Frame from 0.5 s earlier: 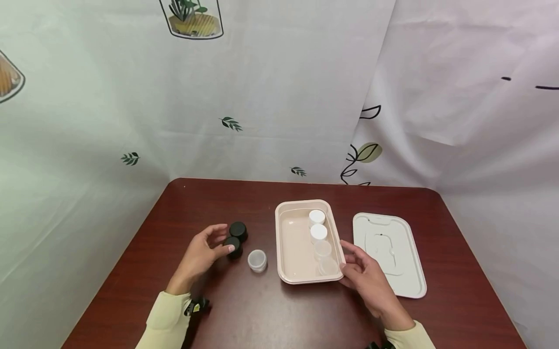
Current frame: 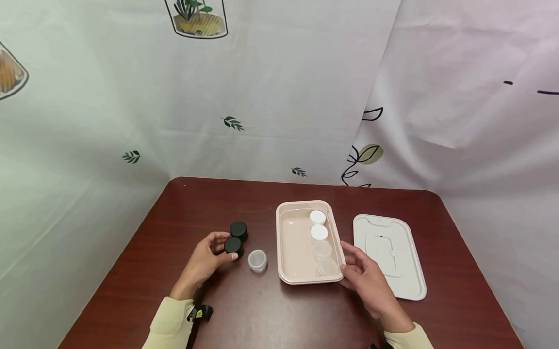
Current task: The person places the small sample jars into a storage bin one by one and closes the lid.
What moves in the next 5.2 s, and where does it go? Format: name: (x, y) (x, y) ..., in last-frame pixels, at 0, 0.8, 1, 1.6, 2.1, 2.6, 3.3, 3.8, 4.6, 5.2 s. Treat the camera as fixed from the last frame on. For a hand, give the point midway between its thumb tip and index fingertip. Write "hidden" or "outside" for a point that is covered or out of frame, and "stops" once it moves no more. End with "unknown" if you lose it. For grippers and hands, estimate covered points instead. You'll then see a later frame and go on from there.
small black jar: (233, 247) (234, 247) (233, 246) (233, 230) (258, 212) (283, 205) (300, 214) (302, 219) (306, 224) (301, 225)
left hand: (227, 247) (226, 247) (225, 246) (226, 230) (253, 211) (278, 205) (297, 214) (299, 219) (297, 228) (299, 210)

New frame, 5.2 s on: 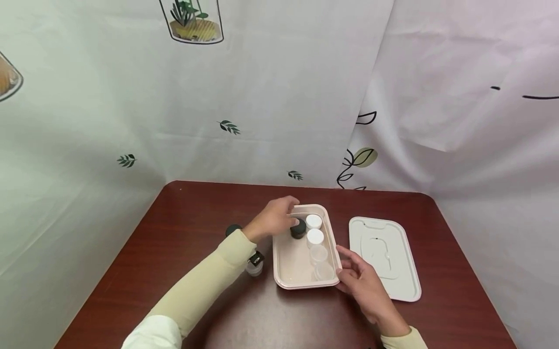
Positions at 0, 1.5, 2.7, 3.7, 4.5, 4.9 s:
small black jar: (232, 230) (233, 233) (253, 223) (301, 233) (301, 239) (302, 244)
left hand: (295, 213) (231, 229) (250, 223) (299, 240) (297, 246) (296, 250)

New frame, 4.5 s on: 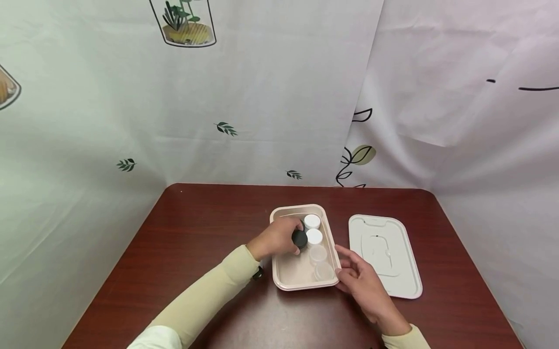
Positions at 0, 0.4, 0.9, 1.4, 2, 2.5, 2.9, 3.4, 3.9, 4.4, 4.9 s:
small clear plastic jar: (254, 264) (254, 264) (254, 264) (254, 264) (254, 264) (253, 264) (252, 265) (252, 244) (273, 240) (293, 252) (299, 257)
left hand: (296, 246) (296, 250) (295, 250) (290, 227) (256, 236) (250, 265) (249, 268) (248, 245) (270, 240) (292, 256) (297, 263)

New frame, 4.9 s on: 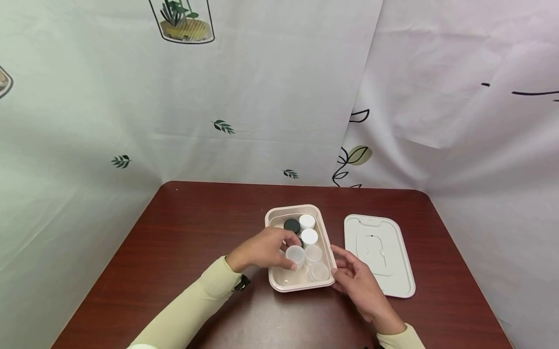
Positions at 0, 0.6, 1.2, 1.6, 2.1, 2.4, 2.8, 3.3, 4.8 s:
white storage bin lid: (379, 254) (379, 254) (379, 254) (379, 254) (379, 254) (379, 254) (379, 254) (379, 254) (397, 253)
left hand: (294, 262) (292, 268) (291, 266) (291, 265) (297, 257) (326, 246) (352, 252) (353, 263) (358, 256)
right hand: (328, 261) (327, 261) (328, 261) (327, 262) (337, 262) (357, 264) (396, 265) (419, 274) (429, 278)

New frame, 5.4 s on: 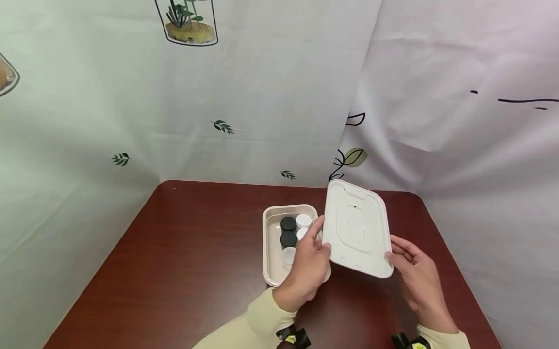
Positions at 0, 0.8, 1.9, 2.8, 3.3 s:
white storage bin lid: (357, 228) (307, 216) (305, 202) (296, 235) (292, 242)
left hand: (324, 232) (272, 229) (259, 204) (262, 231) (260, 239)
right hand: (387, 245) (340, 210) (338, 208) (323, 230) (314, 240)

